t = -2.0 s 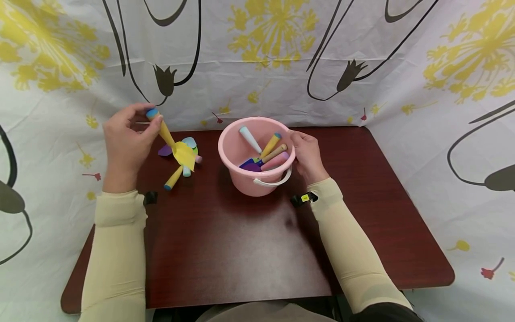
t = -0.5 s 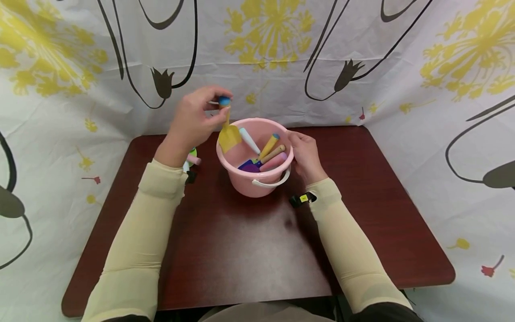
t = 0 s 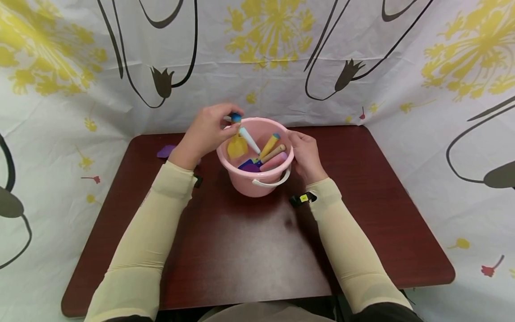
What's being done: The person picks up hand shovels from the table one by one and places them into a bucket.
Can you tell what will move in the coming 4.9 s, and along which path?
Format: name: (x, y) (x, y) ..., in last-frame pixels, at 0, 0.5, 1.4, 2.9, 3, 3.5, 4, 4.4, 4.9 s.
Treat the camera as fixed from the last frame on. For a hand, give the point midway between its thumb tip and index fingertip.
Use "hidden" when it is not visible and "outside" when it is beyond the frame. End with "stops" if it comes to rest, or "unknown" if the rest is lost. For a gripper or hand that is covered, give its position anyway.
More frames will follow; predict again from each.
yellow toy shovel with blue-tipped handle: (237, 139) (241, 144) (242, 145) stops

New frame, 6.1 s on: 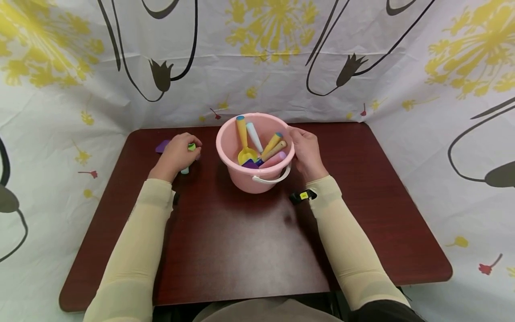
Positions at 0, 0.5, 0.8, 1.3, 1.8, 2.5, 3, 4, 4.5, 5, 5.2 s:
purple toy shovel with pink handle: (164, 147) (164, 147) (164, 147) (174, 147) (173, 146) (175, 145) (179, 142) (165, 137) (163, 132) (170, 124) (174, 120)
left hand: (206, 148) (204, 154) (205, 153) (203, 156) (203, 155) (197, 147) (191, 138) (165, 121) (156, 108) (148, 92) (149, 86)

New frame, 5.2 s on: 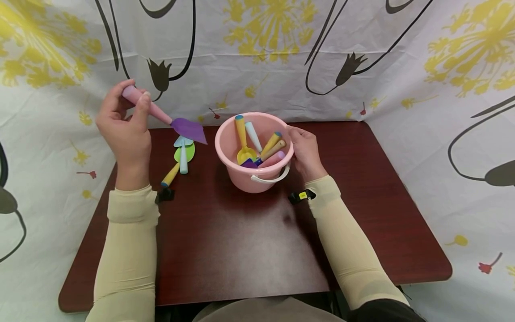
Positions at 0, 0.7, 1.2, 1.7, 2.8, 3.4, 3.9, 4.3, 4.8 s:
purple toy shovel with pink handle: (169, 121) (228, 132) (240, 140) (241, 140) (242, 142) stops
left hand: (146, 87) (220, 103) (237, 117) (236, 122) (237, 130) (234, 138) (235, 138) (237, 138) (233, 133)

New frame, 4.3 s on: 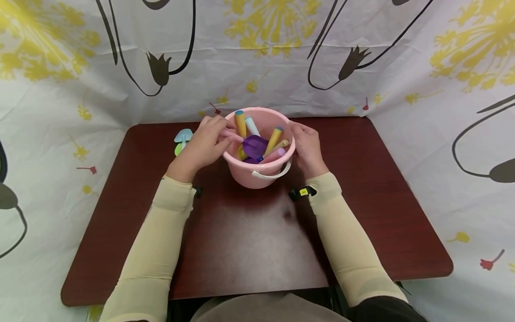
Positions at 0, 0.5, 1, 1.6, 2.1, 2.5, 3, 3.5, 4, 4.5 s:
left hand: (239, 134) (235, 128) (205, 129) (182, 148) (185, 151) (185, 148) (189, 155) (188, 156) (188, 157) (183, 152)

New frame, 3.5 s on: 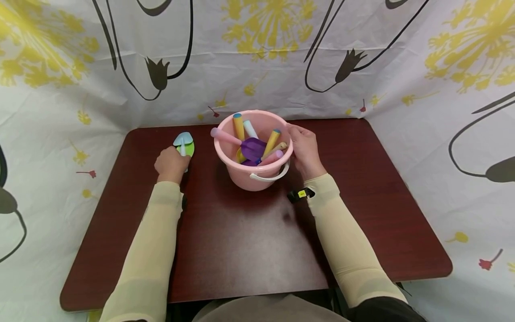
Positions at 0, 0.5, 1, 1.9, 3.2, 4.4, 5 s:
light blue toy shovel: (183, 148) (183, 147) (179, 146) (176, 144) (182, 143) (187, 147) (196, 137)
left hand: (187, 159) (187, 160) (181, 155) (177, 146) (182, 140) (185, 131) (191, 117)

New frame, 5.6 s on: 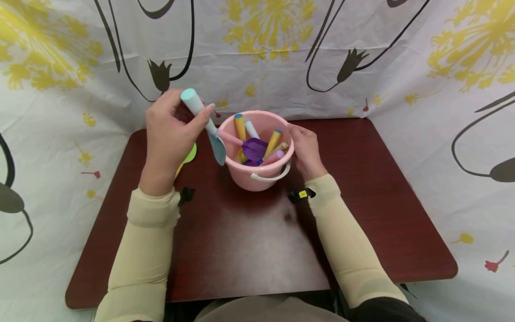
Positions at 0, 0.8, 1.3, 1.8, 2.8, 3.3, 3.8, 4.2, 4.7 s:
light blue toy shovel: (208, 126) (234, 125) (241, 133) (245, 139) (252, 148) stops
left hand: (211, 107) (242, 111) (248, 119) (254, 125) (263, 142) (264, 146) (267, 143) (268, 139) (257, 124)

